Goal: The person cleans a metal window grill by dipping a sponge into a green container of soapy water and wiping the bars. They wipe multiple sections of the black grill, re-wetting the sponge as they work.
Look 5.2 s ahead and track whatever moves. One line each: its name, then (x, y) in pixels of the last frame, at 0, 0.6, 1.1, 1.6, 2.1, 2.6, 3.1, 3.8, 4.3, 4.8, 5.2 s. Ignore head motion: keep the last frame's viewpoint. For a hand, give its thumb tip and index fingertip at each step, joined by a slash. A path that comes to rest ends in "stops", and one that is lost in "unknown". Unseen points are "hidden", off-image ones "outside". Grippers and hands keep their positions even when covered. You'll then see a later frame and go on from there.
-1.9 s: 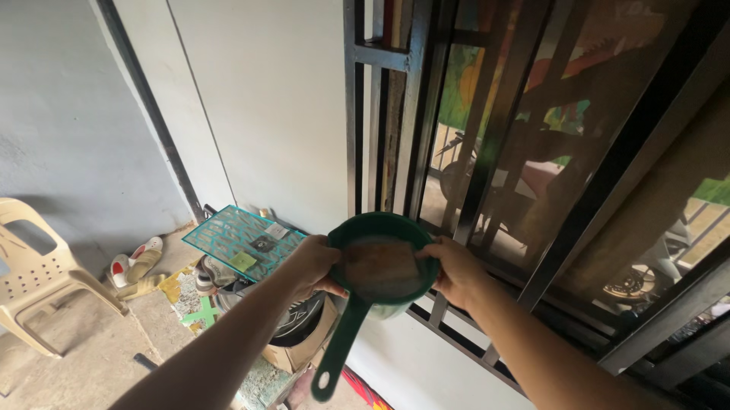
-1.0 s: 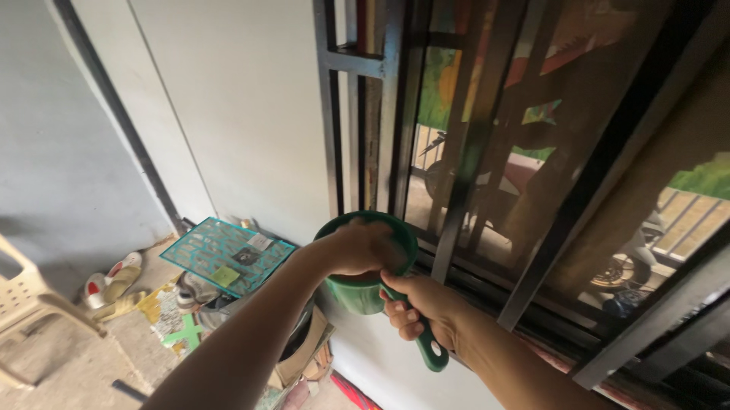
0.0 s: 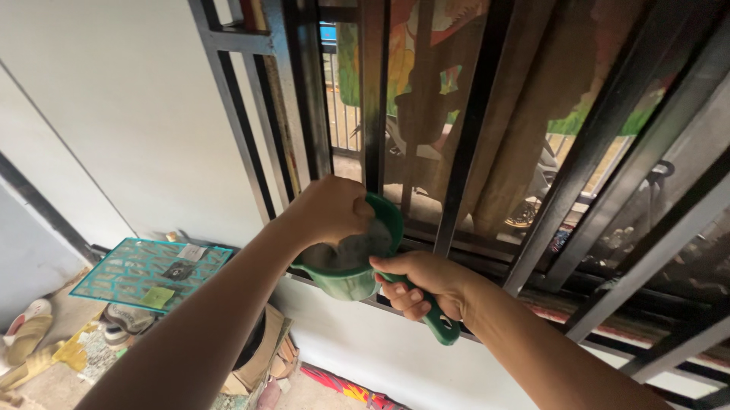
green plastic dipper with handle: (354, 256) (358, 265) (355, 209) (343, 203) (326, 210) (332, 214) (328, 215) (330, 219) (340, 231) (354, 234) (354, 239)
yellow sponge: (359, 212) (378, 257) (365, 219) (346, 165) outside (294, 94) outside (293, 97) outside (381, 67) (377, 104)
left hand: (366, 220)/(351, 217) (384, 257)/(389, 254) (367, 167)/(361, 162) (361, 187)/(365, 143) outside (319, 136)/(322, 118) outside (294, 137)/(312, 117) outside (374, 94)/(398, 71) (353, 120)/(399, 110)
right hand: (373, 259)/(387, 280) (382, 272)/(396, 293) (393, 214)/(406, 232) (381, 208)/(391, 224) (366, 230)/(374, 242) (370, 233)/(382, 249) (368, 235)/(380, 251) (370, 241)/(380, 257) (383, 254)/(393, 273) (397, 260)/(408, 280) (398, 264)/(406, 285)

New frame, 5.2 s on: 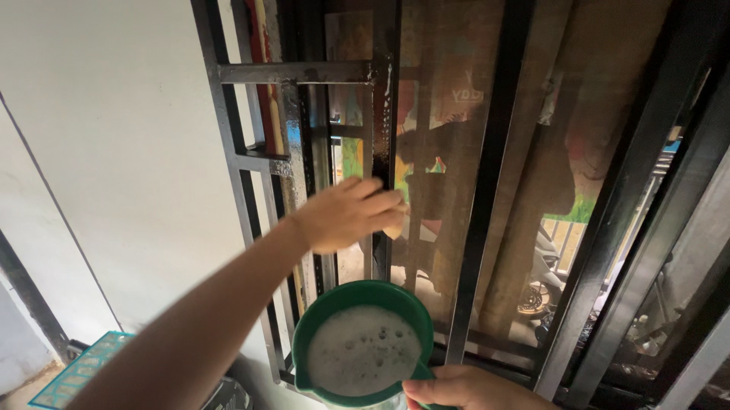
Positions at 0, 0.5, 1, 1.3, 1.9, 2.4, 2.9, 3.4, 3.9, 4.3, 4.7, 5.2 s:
green plastic dipper with handle: (364, 345) (373, 347) (379, 357) (371, 360) (368, 352) (376, 352) (385, 353) (404, 353) (438, 353) (461, 353) (460, 360) (455, 355)
yellow sponge: (390, 216) (406, 118) (389, 229) (392, 199) (394, 178) (387, 323) (395, 353) (401, 290) (463, 309) (539, 113) (520, 189) (521, 170)
left hand: (364, 220)/(408, 213) (404, 145)/(418, 120) (390, 253)/(402, 243) (367, 207)/(402, 200) (386, 209)/(409, 176) (376, 353)/(404, 304) (389, 374)/(423, 352) (442, 288)/(408, 291) (464, 336)/(474, 301) (505, 148)/(561, 115) (499, 220)/(526, 208) (496, 173)/(512, 181)
right hand: (412, 377)/(422, 404) (426, 384)/(438, 408) (429, 394)/outside (421, 398)/outside (412, 392)/outside (414, 376)/(429, 396) (418, 375)/(433, 399) (443, 384)/outside (494, 378)/(503, 395) (524, 396)/outside outside (518, 403)/outside

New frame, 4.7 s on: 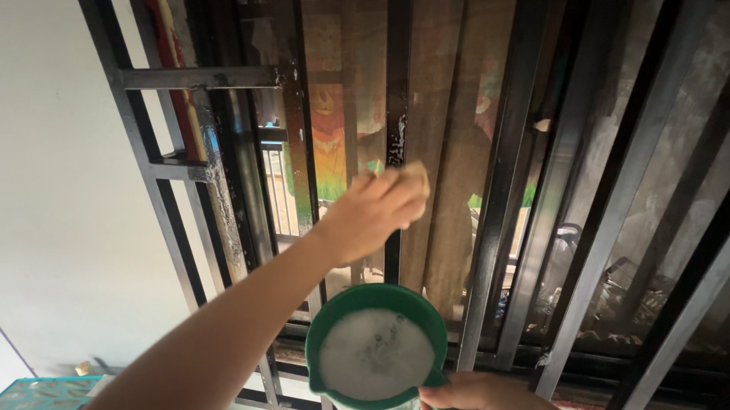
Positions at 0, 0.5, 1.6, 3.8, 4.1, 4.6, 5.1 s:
green plastic dipper with handle: (376, 347) (375, 344) (368, 339) (371, 347) (378, 351) (390, 355) (399, 370)
yellow sponge: (411, 182) (411, 165) (400, 93) (410, 210) (409, 142) (407, 207) (412, 245)
left hand: (397, 212)/(416, 199) (390, 169)/(405, 175) (387, 113)/(406, 72) (391, 221)/(407, 219) (387, 159)/(407, 152) (392, 228)/(414, 221) (397, 263)/(418, 260)
right hand: (427, 386)/(428, 402) (428, 378)/(421, 394) (429, 371)/(426, 389) (429, 389)/(428, 404) (430, 393)/(431, 407) (441, 395)/outside (450, 407)/outside

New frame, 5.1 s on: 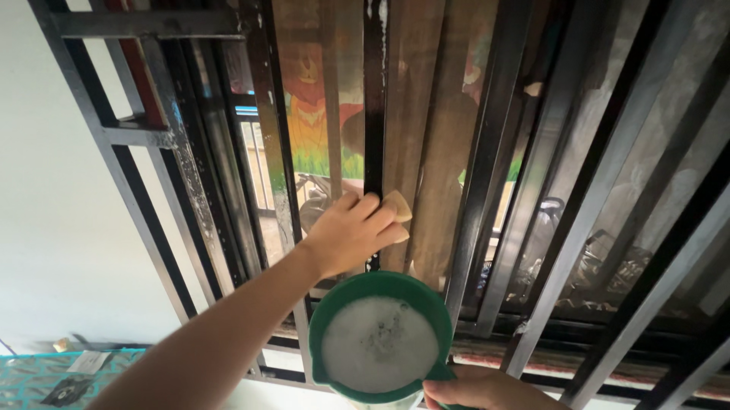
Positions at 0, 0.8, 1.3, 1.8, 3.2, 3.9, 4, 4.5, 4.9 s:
green plastic dipper with handle: (381, 339) (410, 355) (407, 333) (388, 341) (423, 361) (430, 372) (432, 372) (436, 374) (439, 379)
yellow sponge: (395, 214) (387, 209) (385, 210) (367, 162) (358, 237) (365, 286) (370, 265) (359, 313) (357, 317)
left hand: (379, 234)/(401, 230) (386, 231)/(393, 206) (378, 232)/(382, 199) (383, 168)/(350, 137) (368, 226)/(359, 215) (373, 266)/(359, 256) (377, 247)/(359, 232) (374, 315)/(365, 301) (365, 317)/(358, 301)
right hand: (432, 374)/(440, 396) (464, 396)/outside (459, 382)/(475, 404) (435, 383)/outside outside outside outside outside outside

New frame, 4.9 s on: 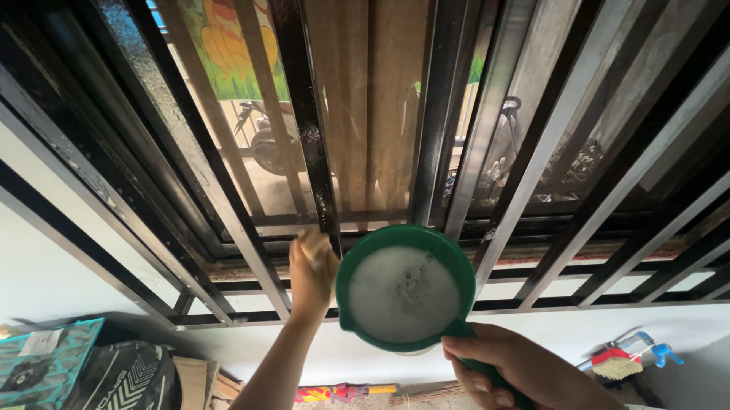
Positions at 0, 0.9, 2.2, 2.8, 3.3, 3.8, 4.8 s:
green plastic dipper with handle: (405, 290) (413, 293) (424, 294) (429, 297) (429, 302) (414, 303) (410, 298)
yellow sponge: (316, 246) (328, 279) (338, 300) (342, 304) (343, 313) (432, 289) (435, 257)
left hand: (324, 244)/(315, 230) (345, 300)/(343, 274) (339, 321)/(345, 300) (341, 317)/(349, 293) (345, 313)/(347, 309) (407, 308)/(443, 266) (431, 276)/(438, 243)
right hand: (448, 340)/(473, 367) (457, 342)/(488, 376) (470, 351)/(484, 375) (474, 354)/(483, 378) (472, 363)/(477, 376) (442, 354)/(455, 372) (447, 341)/(452, 357)

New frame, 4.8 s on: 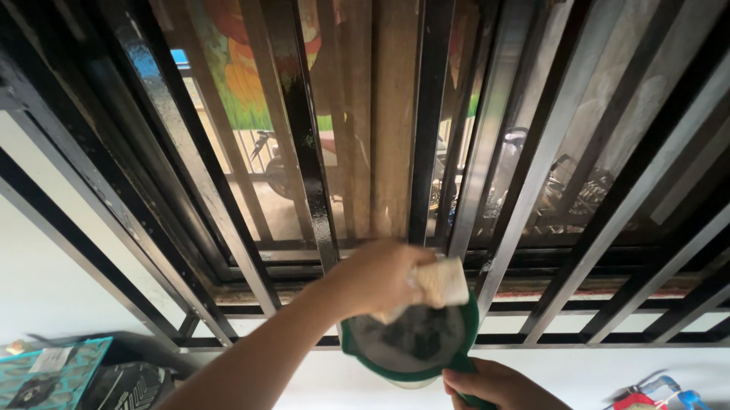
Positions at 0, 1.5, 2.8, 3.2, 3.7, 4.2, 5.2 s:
green plastic dipper with handle: (411, 325) (431, 307) (437, 303) (436, 309) (439, 311) (450, 313) (456, 306)
yellow sponge: (436, 284) (450, 168) (453, 188) (428, 216) (406, 132) (383, 249) (374, 240)
left hand: (431, 303)/(440, 270) (436, 189)/(453, 168) (437, 213)/(454, 187) (399, 217)/(439, 209) (396, 155)/(416, 126) (375, 264)/(392, 242) (396, 252)/(362, 222)
right hand: (447, 370)/(452, 388) (482, 355)/(482, 371) (482, 355)/(488, 384) (484, 354)/(492, 391) (482, 362)/(487, 399) (485, 367)/outside (497, 360)/(509, 393)

